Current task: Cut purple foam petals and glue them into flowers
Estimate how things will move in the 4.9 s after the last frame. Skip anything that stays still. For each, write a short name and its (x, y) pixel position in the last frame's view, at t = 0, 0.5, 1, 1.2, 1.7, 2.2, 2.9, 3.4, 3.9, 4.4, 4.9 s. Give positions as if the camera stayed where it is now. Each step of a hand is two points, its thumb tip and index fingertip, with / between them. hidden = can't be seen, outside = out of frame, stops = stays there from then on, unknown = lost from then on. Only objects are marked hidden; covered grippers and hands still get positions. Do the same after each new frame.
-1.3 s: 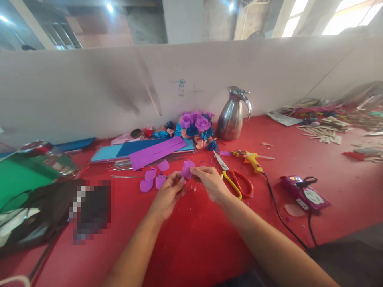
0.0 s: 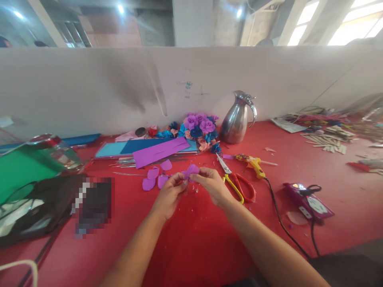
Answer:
purple foam petal: (191, 171) (192, 171) (192, 172) (192, 172) (190, 171) (186, 169) (179, 168) (177, 169) (177, 171) stops
thin stem with rolled purple bud: hidden hidden hidden hidden hidden (183, 169) (175, 166) (174, 169) hidden hidden hidden
left hand: (192, 183)/(187, 181) (188, 178)/(186, 178) (189, 181)/(187, 181) (189, 183)/(188, 181) (188, 179)/(188, 180) (185, 178)/(185, 176) (180, 175)/(180, 175) (181, 178)/(180, 180) (183, 180)/(181, 179) (184, 183)/(180, 182) (186, 181)/(183, 183)
right hand: (191, 176)/(189, 176) (191, 176)/(189, 177) (190, 179)/(189, 178) (191, 178)/(189, 179) (192, 176)/(193, 181) (193, 176)/(191, 177) (184, 186)/(179, 187) (184, 188)/(180, 189) (185, 188)/(180, 191) (186, 190)/(179, 192) (183, 190)/(177, 192)

